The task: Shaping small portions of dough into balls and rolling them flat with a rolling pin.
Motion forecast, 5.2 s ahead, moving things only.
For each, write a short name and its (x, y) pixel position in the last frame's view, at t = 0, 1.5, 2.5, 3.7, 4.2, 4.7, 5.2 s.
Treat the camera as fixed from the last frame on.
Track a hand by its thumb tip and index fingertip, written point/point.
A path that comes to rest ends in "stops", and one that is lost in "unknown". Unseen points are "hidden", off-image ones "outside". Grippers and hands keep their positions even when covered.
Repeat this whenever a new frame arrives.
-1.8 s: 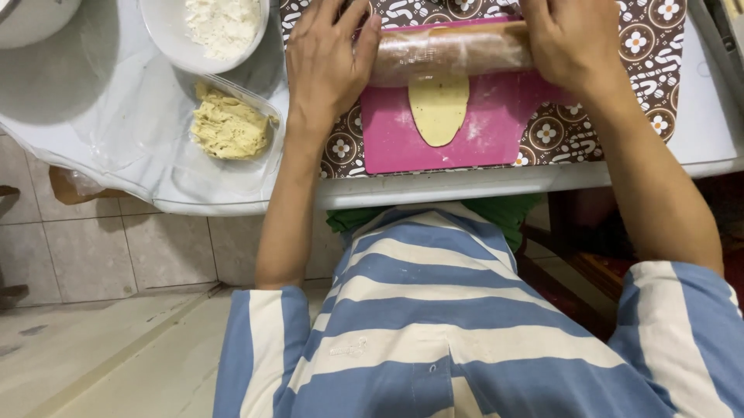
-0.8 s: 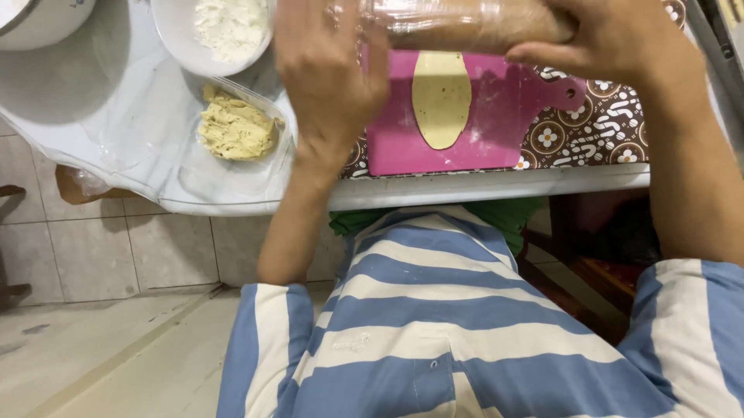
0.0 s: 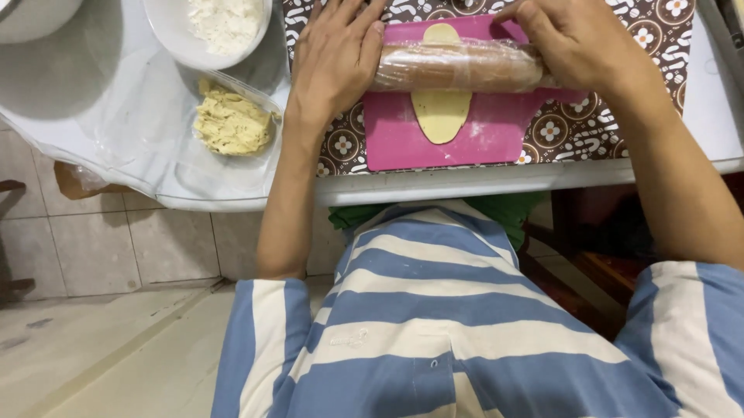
plastic-wrapped wooden rolling pin: (457, 66) (450, 102) (441, 150) (467, 78) (456, 76) (454, 92) (451, 84)
left hand: (376, 25)/outside (381, 96)/(377, 45) (379, 172)/(378, 114) (400, 63)/(403, 10) (374, 47)/(374, 15) (403, 140)/(395, 50) (377, 51)/(358, 85)
right hand: (521, 6)/(501, 15) (497, 110)/(503, 58) (500, 160)/(504, 126) (517, 88)/(512, 68) (517, 62)/(507, 39) (503, 100)/(506, 59) (504, 87)/(501, 52)

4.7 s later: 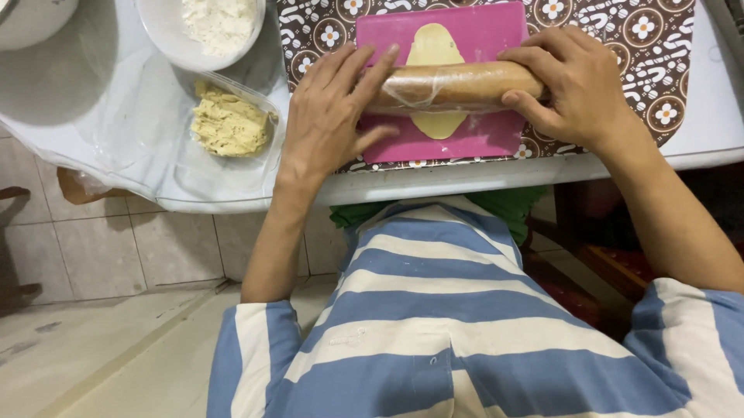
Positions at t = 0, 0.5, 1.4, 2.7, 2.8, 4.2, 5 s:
plastic-wrapped wooden rolling pin: (453, 88) (450, 81) (451, 103) (458, 66) (458, 52) (446, 75) (443, 90)
left hand: (403, 138)/(393, 47) (375, 49)/(357, 84) (379, 102)/(378, 83) (412, 129)/(343, 69) (414, 109)/(345, 62) (374, 69)/(364, 26) (374, 94)/(361, 59)
right hand: (504, 95)/(505, 54) (504, 82)/(501, 47) (518, 102)/(507, 65) (539, 53)/(542, 29) (537, 41)/(541, 14) (519, 47)/(503, 33) (512, 80)/(508, 52)

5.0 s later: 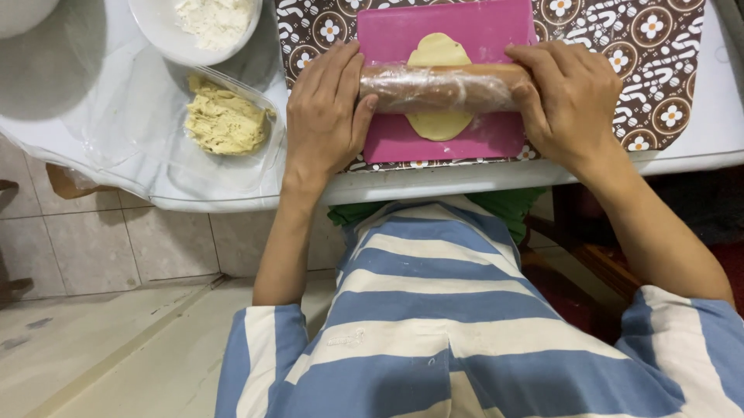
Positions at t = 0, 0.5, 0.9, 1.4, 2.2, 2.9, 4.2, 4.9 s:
plastic-wrapped wooden rolling pin: (445, 89) (438, 85) (438, 91) (441, 90) (442, 77) (473, 38) (460, 97) (457, 121)
left hand: (375, 93)/(361, 56) (395, 11)/(378, 29) (457, 48)/(428, 45) (440, 49)/outside (434, 36)/(440, 21) outside (398, 81)/(398, 29) (401, 129)/(405, 81)
right hand: (517, 81)/(512, 51) (478, 109)/(502, 48) (480, 104)/(502, 55) (482, 108)/(506, 55) (475, 105)/(511, 47) (508, 78)/(544, 7) (516, 78)/(510, 60) (503, 138)/(511, 89)

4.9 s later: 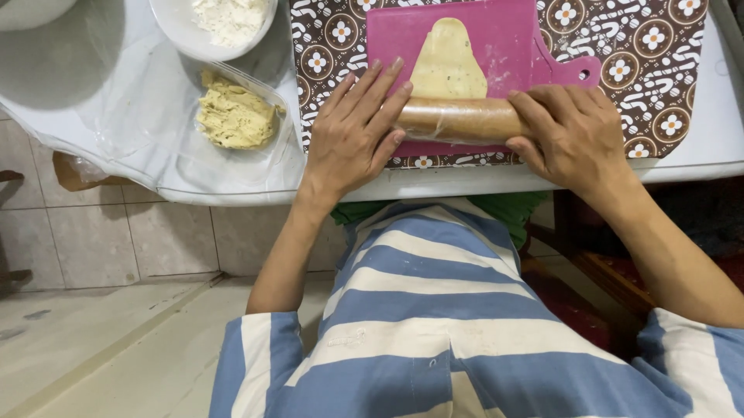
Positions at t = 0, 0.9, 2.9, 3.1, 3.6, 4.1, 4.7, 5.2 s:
plastic-wrapped wooden rolling pin: (463, 121) (506, 80) outside stops
pink cutting board: (452, 79) (452, 79) (452, 79) (452, 79) (455, 79) (455, 54) (434, 63) (432, 65)
flattened dough sheet: (449, 75) (449, 75) (449, 75) (449, 75) (449, 75) (432, 60) (422, 62) (435, 59)
kitchen knife: hidden hidden hidden (504, 40) (502, 35) (483, 20) (513, 35) (474, 56)
left hand: (407, 129)/(413, 83) (356, 158)/(335, 110) (444, 157)/(438, 101) (427, 146)/(402, 89) (436, 157)/(413, 85) (377, 112)/(372, 82) (356, 65)/(358, 35) (454, 79)/(431, 22)
right hand: (506, 141)/(515, 95) (586, 115)/(608, 73) unknown

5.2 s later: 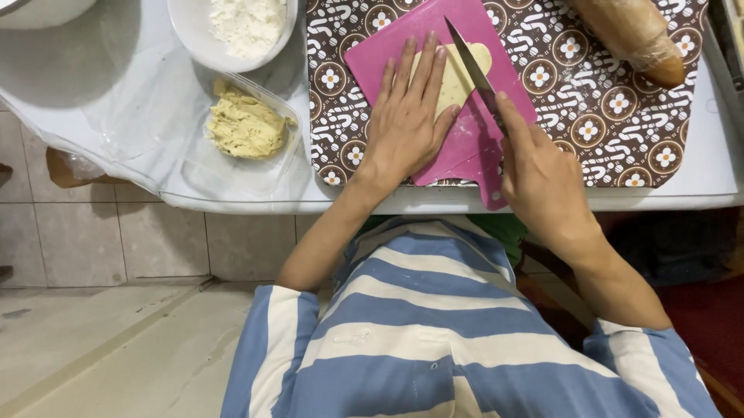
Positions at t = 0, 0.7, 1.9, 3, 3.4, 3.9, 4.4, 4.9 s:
flattened dough sheet: (451, 79) (451, 79) (451, 79) (451, 79) (451, 79) (451, 79) (451, 79) (424, 88)
kitchen knife: (482, 81) (469, 78) (484, 108) (586, 66) (587, 65) (548, 68) (501, 76) (514, 51)
small dough offcut: hidden hidden (474, 59) (482, 64) (481, 41) (337, 94) (234, 132) (228, 136)
left hand: (462, 102)/(442, 46) (461, 104)/(445, 49) (460, 103)/(443, 47) (474, 50)/(478, 43) (463, 40)/(484, 26) (196, 122)/(201, 100) (241, 134)/(239, 118) (259, 125)/(249, 103)
right hand: (505, 143)/(504, 92) (495, 157)/(488, 91) (526, 195)/(505, 127) (586, 108)/(603, 61) (585, 108)/(602, 58) (554, 119)/(563, 70) (516, 122)/(519, 77) (525, 100)/(530, 56)

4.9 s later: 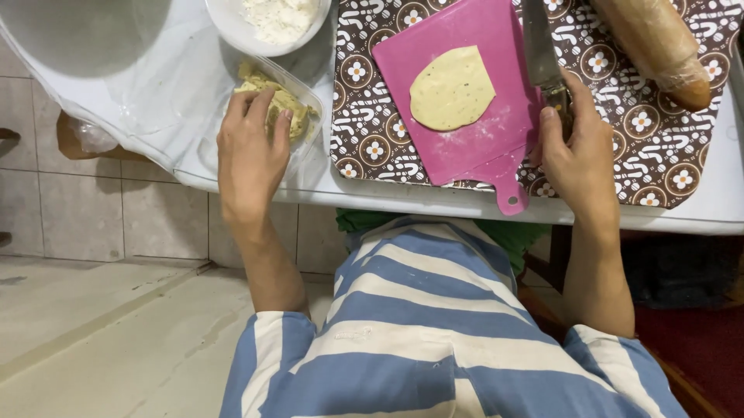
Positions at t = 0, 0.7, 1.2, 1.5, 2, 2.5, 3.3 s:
kitchen knife: (543, 62) (517, 68) (456, 107) (452, 105) (451, 105) (451, 106) (446, 99)
left hand: (282, 112)/(274, 89) (431, 101)/(418, 57) (429, 103)/(415, 54) (434, 106)/(422, 54) stops
right hand: (549, 111)/(558, 67) (534, 117)/(535, 73) (487, 165)/(479, 114) (489, 171)/(474, 116) (487, 171)/(471, 116) (488, 172)/(471, 116) (491, 171)/(463, 109)

